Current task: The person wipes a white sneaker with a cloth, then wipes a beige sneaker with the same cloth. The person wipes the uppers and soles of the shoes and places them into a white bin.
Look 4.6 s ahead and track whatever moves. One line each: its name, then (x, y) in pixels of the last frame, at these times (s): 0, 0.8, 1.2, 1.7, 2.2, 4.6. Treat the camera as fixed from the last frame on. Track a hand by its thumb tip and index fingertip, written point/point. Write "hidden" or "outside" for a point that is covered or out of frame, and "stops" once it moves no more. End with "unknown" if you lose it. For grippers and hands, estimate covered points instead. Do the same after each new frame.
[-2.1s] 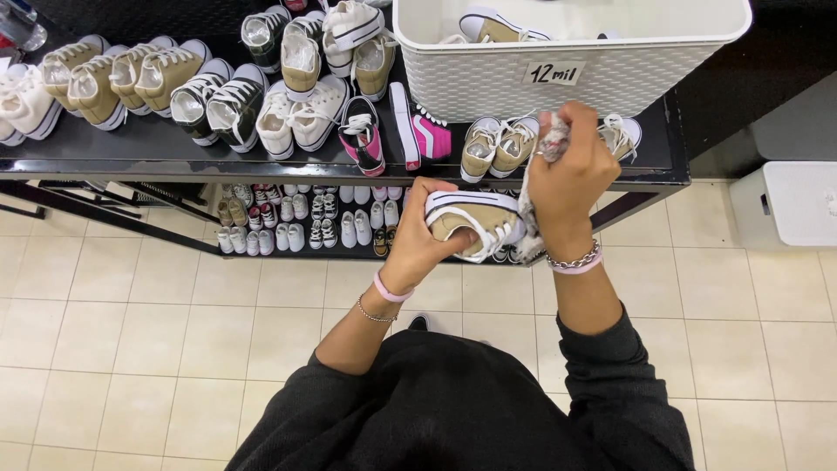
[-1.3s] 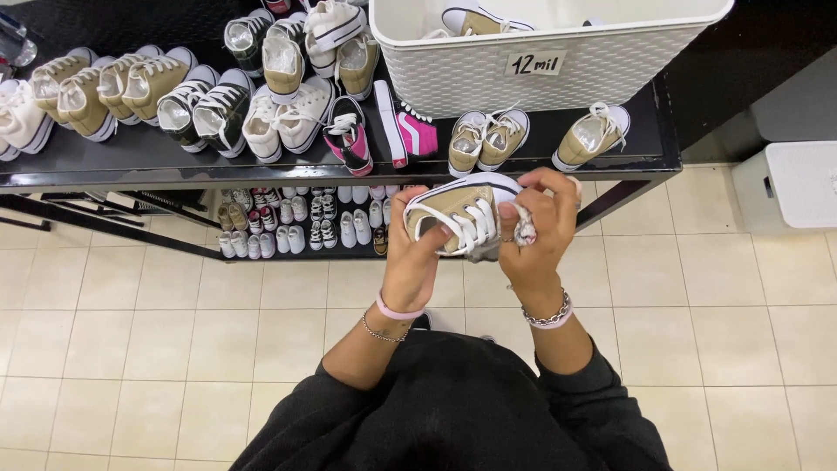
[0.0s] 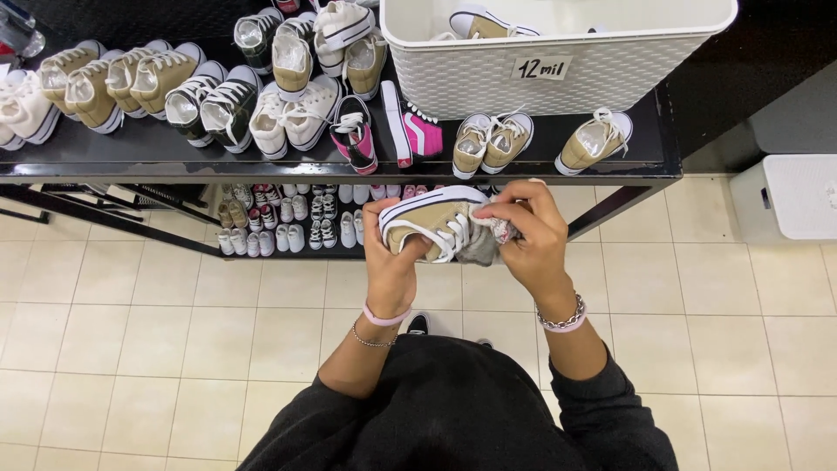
beige sneaker with white laces: (435, 225) (469, 234) (499, 239) (488, 243) (335, 155) (346, 89)
grayish white cloth: (489, 237) (531, 267) (565, 290) (540, 288) (520, 260) hidden
beige sneaker with white laces: hidden hidden hidden hidden outside (586, 82)
left hand: (434, 235)/(393, 200) (458, 245)/(422, 211) (486, 250)/(449, 217) (472, 252)/(436, 224) (311, 160)/(307, 157) (560, 60)/(590, 65)
right hand: (496, 206)/(481, 214) (529, 227)/(530, 228) (573, 255)/(571, 258) (541, 257)/(538, 254) (551, 235)/(540, 235) unknown

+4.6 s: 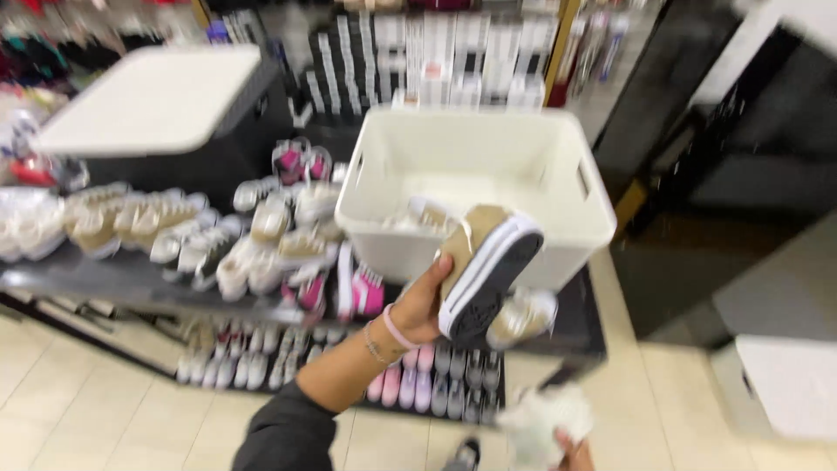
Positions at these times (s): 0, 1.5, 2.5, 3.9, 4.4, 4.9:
beige sneaker with white laces: (484, 271) (467, 468) (461, 434) outside outside outside
left hand: (456, 253)/(486, 259) outside/(444, 418) outside/(421, 411) outside outside outside

